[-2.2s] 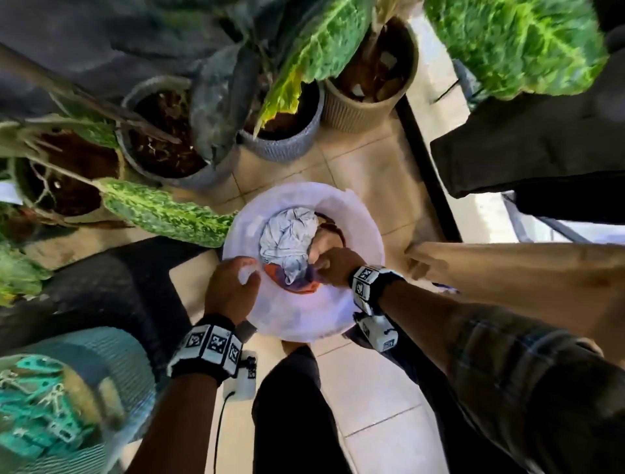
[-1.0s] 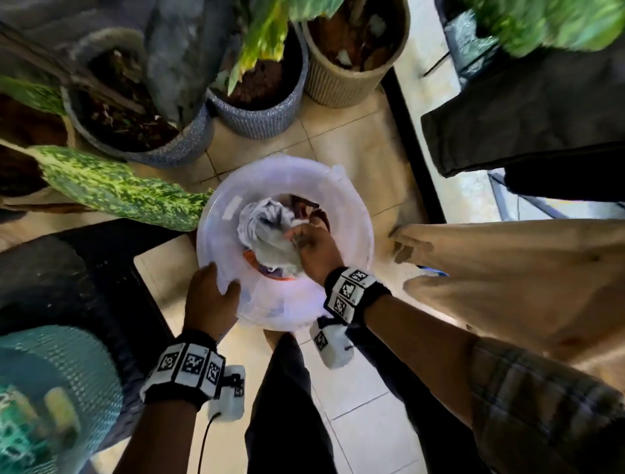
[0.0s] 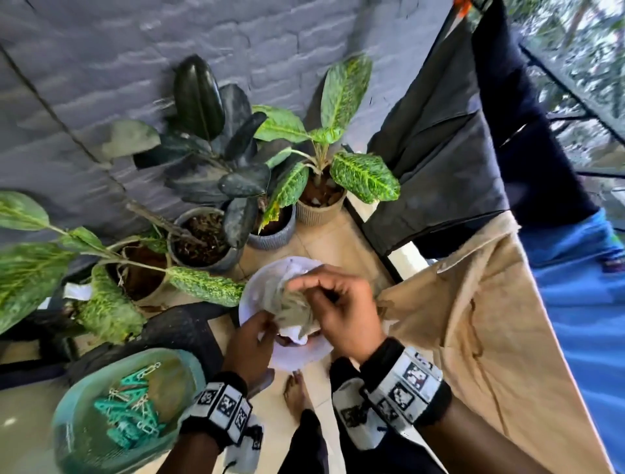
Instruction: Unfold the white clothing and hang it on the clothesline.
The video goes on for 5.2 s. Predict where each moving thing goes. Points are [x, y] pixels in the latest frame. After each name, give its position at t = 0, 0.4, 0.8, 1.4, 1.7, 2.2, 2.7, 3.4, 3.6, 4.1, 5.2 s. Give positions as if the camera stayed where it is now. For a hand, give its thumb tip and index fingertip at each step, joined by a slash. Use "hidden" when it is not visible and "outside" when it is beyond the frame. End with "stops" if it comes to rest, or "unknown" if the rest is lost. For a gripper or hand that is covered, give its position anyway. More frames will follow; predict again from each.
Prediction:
white cloth: [291, 308] [302, 345] [333, 369] [331, 382] [324, 384] [326, 408] [306, 393] [324, 413] [328, 435] [320, 378] [323, 402]
left hand: [276, 327]/[284, 326] [265, 313]/[263, 326] [327, 343]/[317, 372] [219, 338]/[233, 356] [291, 340]/[266, 286] [304, 334]/[318, 320] [277, 331]/[303, 318] [300, 343]/[303, 289] [334, 342]/[337, 328] [314, 320]/[321, 324] [365, 337]/[356, 298]
right hand: [313, 289]/[291, 286] [367, 291]/[359, 286] [362, 341]/[354, 326] [370, 308]/[396, 324] [315, 321]/[335, 329] [322, 323]/[327, 319] [333, 314]/[345, 328] [307, 321]/[328, 326] [348, 338]/[352, 333] [371, 335]/[396, 342] [352, 384]/[348, 337]

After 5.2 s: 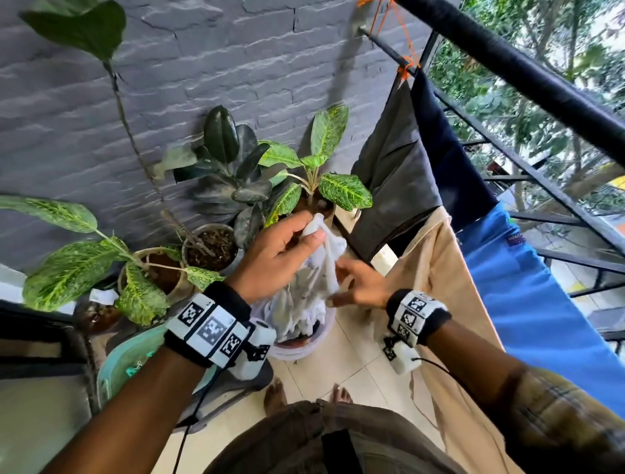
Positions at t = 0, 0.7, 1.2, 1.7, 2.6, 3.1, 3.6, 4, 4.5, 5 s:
white cloth: [305, 288] [273, 264] [329, 270] [313, 290] [306, 311] [312, 314] [298, 317] [335, 355] [391, 366] [447, 430]
left hand: [321, 231]/[321, 227] [205, 190]/[211, 203] [305, 254]/[288, 214] [320, 245]/[331, 244] [314, 290]/[317, 247] [332, 266]/[338, 263] [298, 291]/[297, 261] [337, 314]/[331, 321] [402, 327]/[390, 334] [379, 390]/[386, 406]
right hand: [326, 303]/[325, 279] [340, 245]/[342, 256] [303, 209]/[313, 221] [334, 267]/[332, 257] [309, 256]/[306, 233] [323, 309]/[325, 277] [342, 281]/[339, 287] [338, 308]/[344, 301] [403, 382]/[417, 384] [540, 454]/[525, 432]

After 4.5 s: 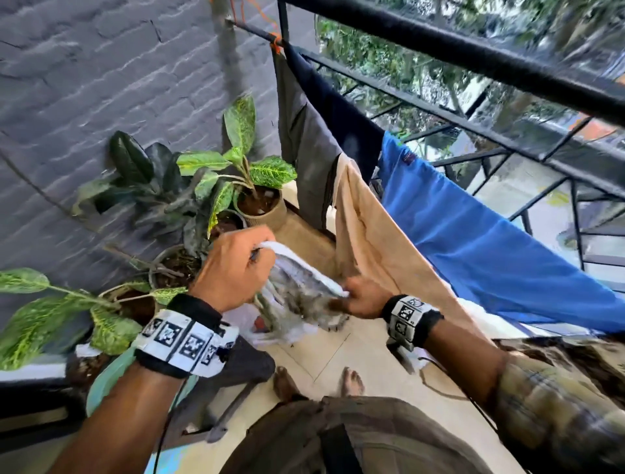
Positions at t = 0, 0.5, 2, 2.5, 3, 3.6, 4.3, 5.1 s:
white cloth: [296, 291] [336, 319] outside hidden outside outside outside outside
left hand: [270, 249]/[263, 258] [278, 309]/[282, 318] outside outside outside outside outside/[573, 466] outside/[570, 471]
right hand: [324, 305]/[345, 305] [400, 306]/[403, 299] outside unknown

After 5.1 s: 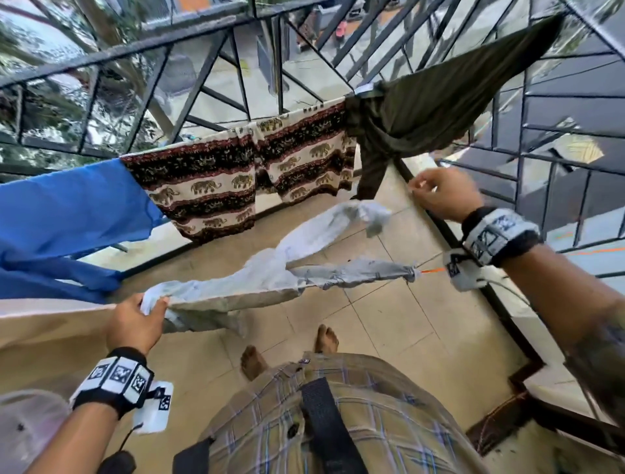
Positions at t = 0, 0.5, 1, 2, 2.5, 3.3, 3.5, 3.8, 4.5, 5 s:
white cloth: [278, 277] [282, 309] [297, 302] [302, 304] [296, 298] [301, 293] [285, 296] [290, 293] [291, 283] [308, 299]
left hand: [165, 297]/[154, 302] [162, 298]/[151, 307] [149, 297]/[144, 303] [169, 296]/[162, 308] [131, 288]/[129, 294] [153, 300]/[155, 309] [143, 292]/[151, 295] [118, 289]/[129, 290] [95, 279]/[97, 283] [159, 302]/[164, 303]
right hand: [411, 193]/[411, 193] [376, 294]/[382, 290] [452, 276]/[444, 281] [400, 287]/[405, 289] [437, 283]/[431, 288] [467, 219]/[470, 219] [435, 261]/[445, 272] [424, 272]/[420, 274] [491, 223]/[491, 240] [456, 266]/[458, 270]

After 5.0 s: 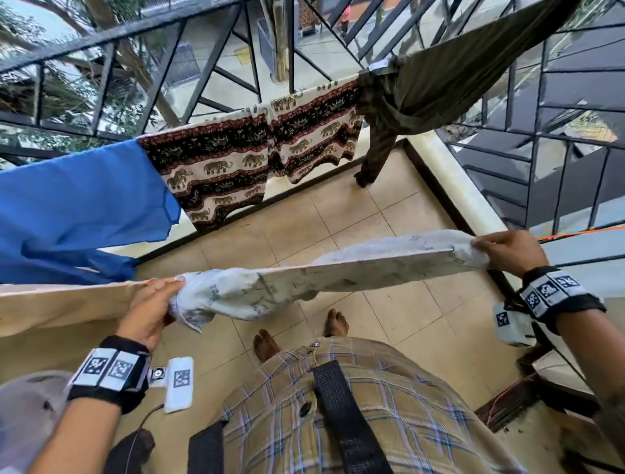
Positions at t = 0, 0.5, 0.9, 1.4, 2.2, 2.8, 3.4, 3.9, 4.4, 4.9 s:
white cloth: [327, 276] [303, 267] [310, 277] [292, 262] [288, 280] [309, 267] [319, 269] [318, 268] [327, 275] [319, 269]
left hand: [183, 279]/[188, 279] [110, 273]/[117, 276] [148, 283]/[151, 280] [119, 259]/[118, 261] [124, 286]/[119, 273] [113, 260]/[116, 247] [155, 285]/[154, 274] [159, 288]/[170, 276] [170, 290]/[174, 276] [191, 298]/[198, 275]
right hand: [474, 243]/[475, 247] [488, 230]/[489, 242] [483, 245]/[481, 241] [476, 245]/[468, 248] [458, 250]/[473, 257] [525, 251]/[535, 249] [489, 254]/[476, 230] [487, 245]/[476, 243] [491, 255]/[485, 238] [458, 271]/[460, 247]

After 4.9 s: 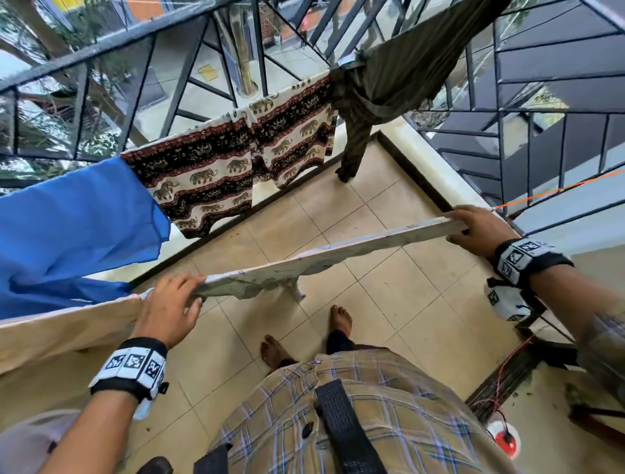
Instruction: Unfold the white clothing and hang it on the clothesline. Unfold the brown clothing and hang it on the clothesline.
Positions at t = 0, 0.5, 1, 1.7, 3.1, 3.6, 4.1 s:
white cloth: [317, 260] [299, 277] [305, 271] [305, 271] hidden hidden hidden
brown cloth with purple and orange patches: hidden hidden [56, 458] [56, 458] outside outside outside
left hand: [197, 304]/[201, 281] [140, 304]/[147, 298] outside outside outside outside outside
right hand: [450, 241]/[448, 218] [331, 204]/[330, 199] [181, 403]/[177, 395] outside outside/[40, 469] outside outside

